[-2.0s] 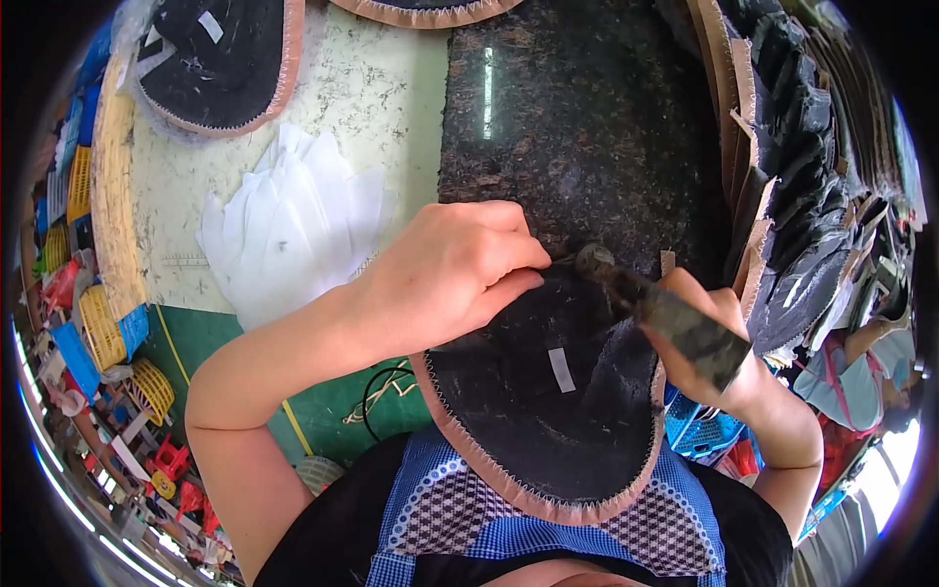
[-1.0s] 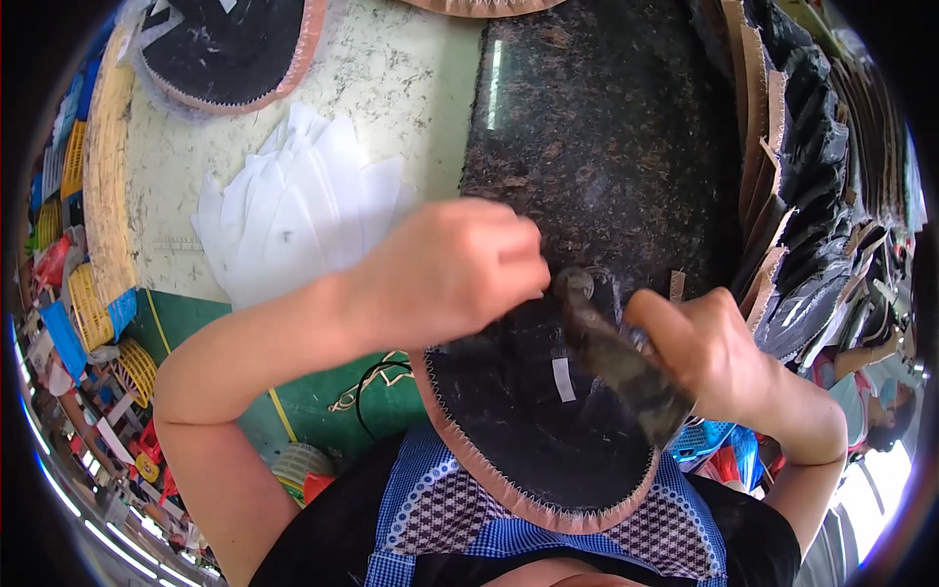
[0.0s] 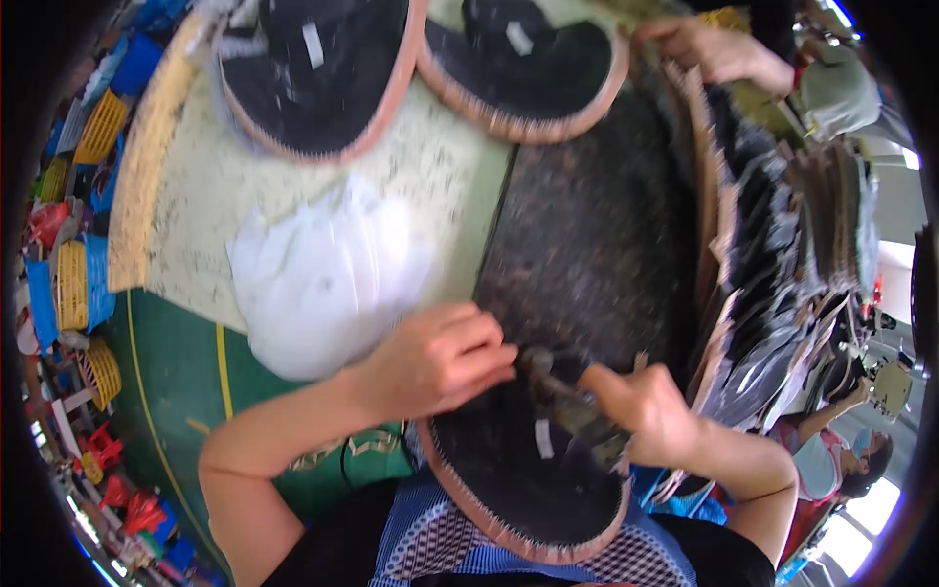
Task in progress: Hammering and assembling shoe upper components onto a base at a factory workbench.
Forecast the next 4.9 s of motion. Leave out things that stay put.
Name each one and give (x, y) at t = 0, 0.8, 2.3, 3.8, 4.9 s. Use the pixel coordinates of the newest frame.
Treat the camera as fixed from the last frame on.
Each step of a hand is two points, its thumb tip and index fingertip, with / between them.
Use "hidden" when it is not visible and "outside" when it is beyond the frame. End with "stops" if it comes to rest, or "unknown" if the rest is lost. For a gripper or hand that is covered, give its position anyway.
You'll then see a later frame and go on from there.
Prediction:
metal cobbler's hammer: (575, 405) (568, 392) (565, 391) (616, 382) (597, 386)
black shoe upper with tan trim: (531, 464) (523, 431) (519, 441) (540, 463) (548, 465)
right hand: (583, 419)/(590, 394) (582, 410)/(581, 380) (585, 411)/(582, 382) (591, 397)/(592, 392) (582, 397)/(582, 388)

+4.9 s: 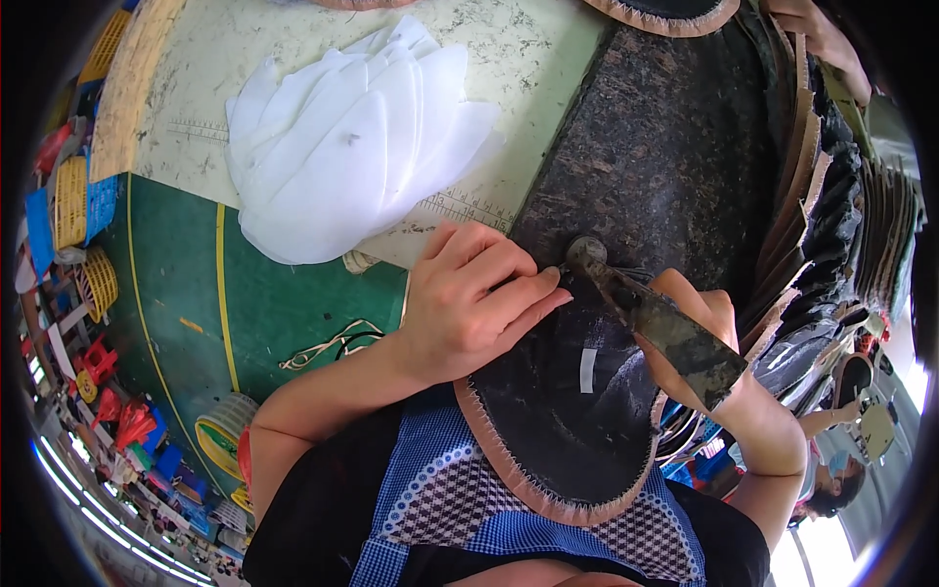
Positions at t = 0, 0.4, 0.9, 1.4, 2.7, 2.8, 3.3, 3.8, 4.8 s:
metal cobbler's hammer: (654, 320) (645, 313) (826, 303) (821, 314) hidden hidden (766, 252) (714, 382) (662, 374)
black shoe upper with tan trim: (569, 399) (568, 399) (575, 386) (673, 7) (629, 35) stops
black shoe upper with tan trim: (364, 3) (364, 3) (364, 3) (364, 3) hidden hidden (547, 398) (541, 413) (539, 412)
left hand: (545, 297)/(550, 279) (546, 305)/(551, 297) (581, 334)/(602, 297) unknown
right hand: (634, 329)/(639, 318) (640, 332)/(657, 306) (814, 334)/(775, 350) (812, 344)/(777, 349) outside outside (765, 317)/(724, 284) (685, 394)/(710, 382) (648, 376)/(657, 360)

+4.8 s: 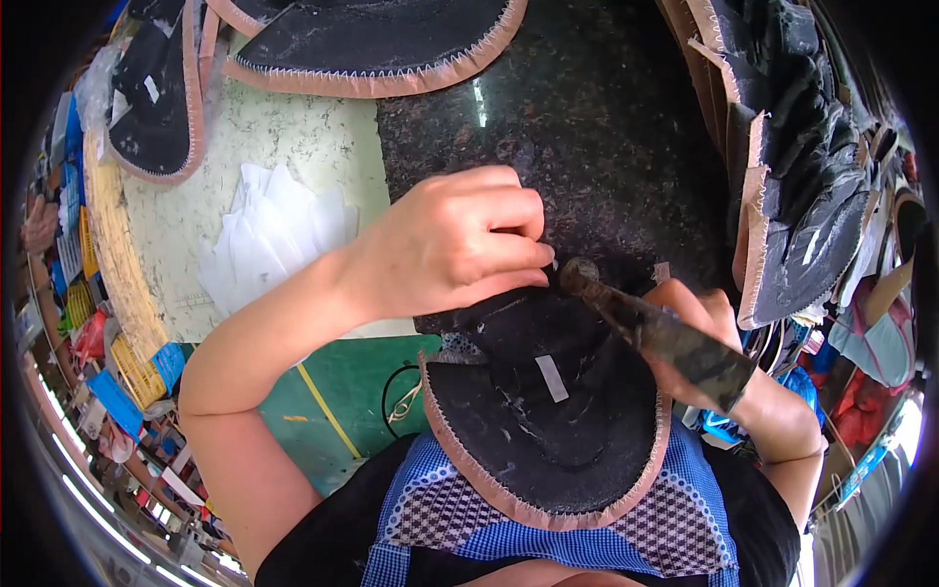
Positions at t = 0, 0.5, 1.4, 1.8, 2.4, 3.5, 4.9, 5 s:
metal cobbler's hammer: (657, 332) (656, 322) (655, 314) (703, 309) (658, 347) (663, 284) (601, 333) (624, 319)
black shoe upper with tan trim: (549, 408) (550, 406) (558, 407) (557, 406) (558, 407) (555, 411) (566, 414) (567, 413)
left hand: (524, 276)/(540, 258) (525, 281)/(534, 266) (517, 298)/(522, 276) (530, 284)/(532, 273) (534, 270)/(531, 265) (505, 303)/(517, 288) (484, 327)/(479, 304) (487, 327)/(477, 305)
right hand: (642, 339)/(645, 319) (637, 341)/(642, 312) (630, 327)/(640, 312) (668, 325)/(670, 299) (637, 349)/(654, 327) (632, 320)/(647, 294) (592, 347)/(595, 310) (588, 341)/(594, 304)

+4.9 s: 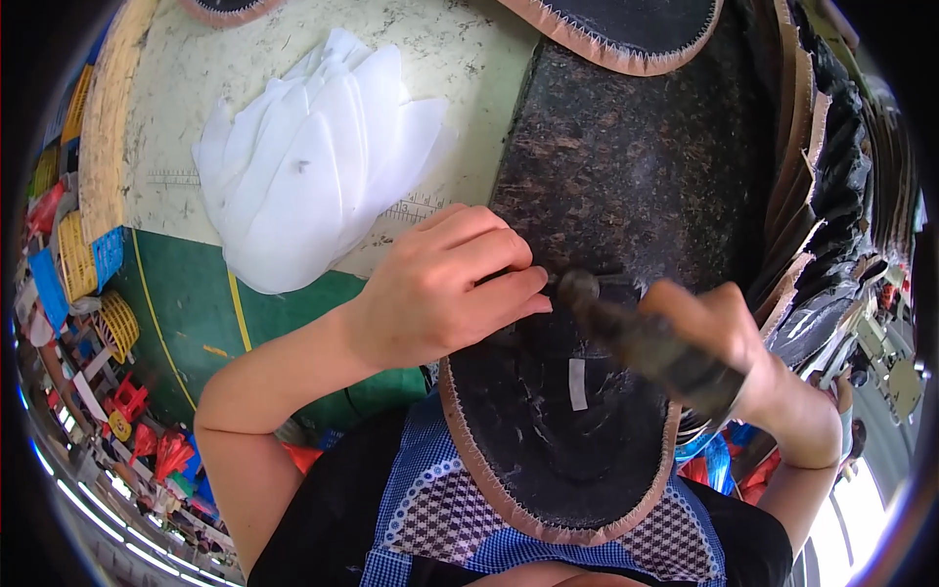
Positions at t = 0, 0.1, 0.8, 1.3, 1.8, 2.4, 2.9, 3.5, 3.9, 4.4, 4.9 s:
metal cobbler's hammer: (648, 340) (675, 333) (638, 345) (630, 344) (672, 303) (770, 260) (839, 296) (775, 254) (748, 210) (776, 204) (773, 297)
black shoe upper with tan trim: (566, 414) (567, 413) (575, 411) (578, 406) (581, 404) (585, 388) (628, 10) outside stops
black shoe upper with tan trim: (232, 7) (232, 7) (232, 7) (232, 7) (232, 7) (232, 7) (232, 7) outside outside (351, 244) (582, 373)
left hand: (523, 307)/(539, 281) (525, 308)/(537, 282) (524, 302)/(528, 285) (524, 303)/(527, 286) (536, 307)/(534, 293) (547, 314)/(549, 269) unknown
right hand: (634, 352)/(651, 319) (633, 345)/(653, 313) (623, 343)/(637, 319) (618, 347)/(638, 321) (632, 344)/(632, 326) (741, 278)/(719, 305) (828, 321)/(789, 324) (759, 279)/(725, 288) (704, 252)/(686, 268) (762, 345)/(678, 252) (710, 357)/(698, 303)

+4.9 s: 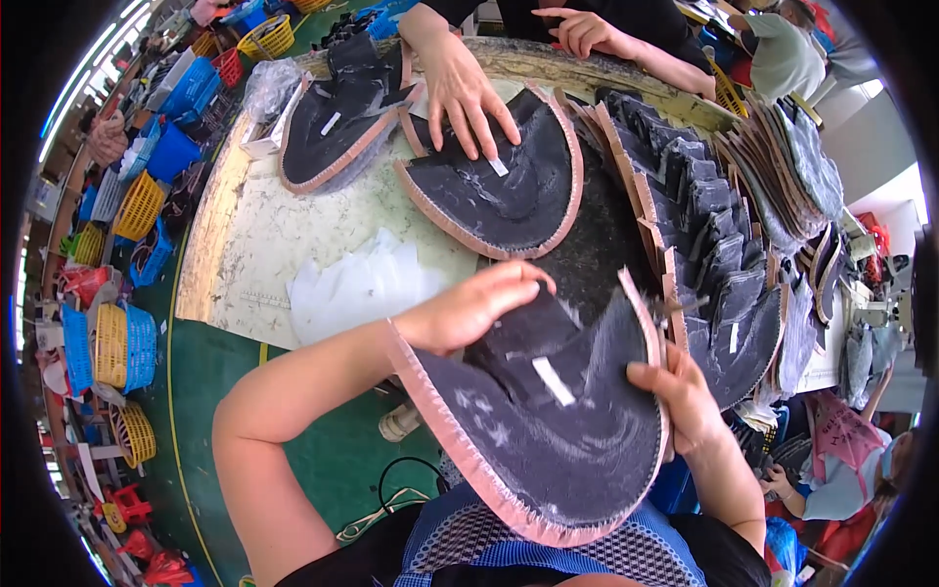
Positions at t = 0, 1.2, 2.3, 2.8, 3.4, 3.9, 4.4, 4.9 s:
metal cobbler's hammer: (663, 316) (628, 397) (621, 398) (641, 357) (654, 333) (633, 379) (628, 344) (617, 355)
black shoe upper with tan trim: (543, 414) (557, 467) (560, 470) (563, 471) (562, 453) (562, 454) (559, 462) (564, 462)
left hand: (528, 300)/(551, 295) (538, 366)/(547, 353) (534, 380)/(541, 362) (533, 385)/(540, 371) (540, 362)/(549, 347) (536, 357)/(540, 346) (529, 375)/(535, 365) (520, 380)/(524, 368)
right hand: (629, 372)/(616, 349) (612, 414)/(613, 398) (607, 398)/(612, 384) (615, 383)/(613, 362) (625, 367)/(622, 343) (621, 397)/(619, 379) (615, 377)/(616, 352) (606, 380)/(604, 352)

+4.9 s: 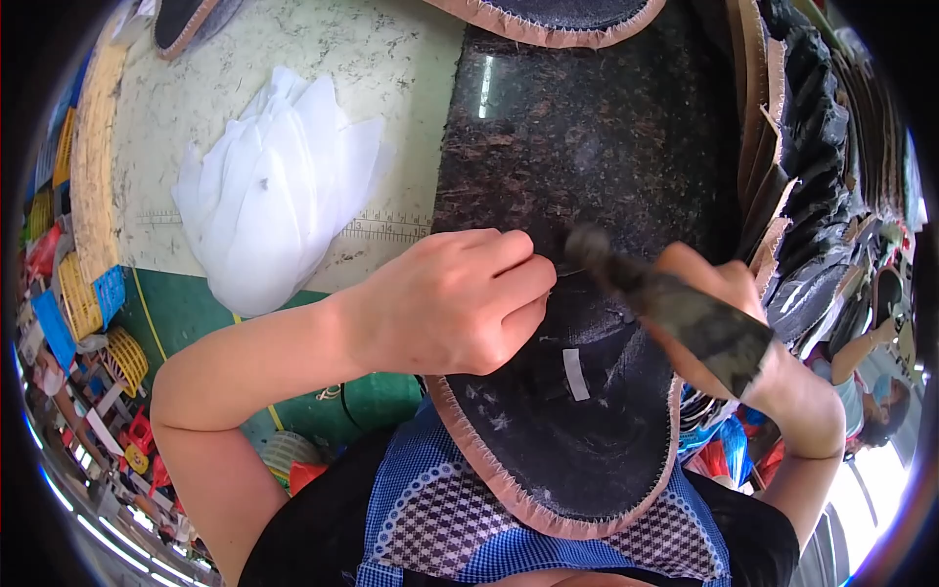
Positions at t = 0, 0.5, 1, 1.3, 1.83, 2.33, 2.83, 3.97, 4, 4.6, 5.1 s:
metal cobbler's hammer: (671, 304) (657, 308) (642, 321) (656, 285) (646, 341) (648, 326) (641, 282) (620, 346) (609, 351) (591, 354) (735, 301)
left hand: (518, 306)/(526, 291) (512, 306)/(520, 286) (511, 306)/(512, 286) (510, 301)/(503, 281) (501, 293)/(498, 274) (502, 292)/(502, 274) (506, 295)/(510, 287) (510, 309)/(516, 304) (511, 311)/(518, 306) (525, 305)/(484, 273) (546, 297)/(545, 225)
right hand: (644, 332)/(655, 298) (627, 334)/(630, 300) (612, 331)/(627, 301) (612, 322)/(613, 299) (620, 358)/(633, 322) (627, 352)/(623, 344) (615, 319)/(602, 297) (623, 335)/(630, 308) (618, 339)/(626, 313) (606, 341)/(624, 317) (703, 325)/(697, 292)

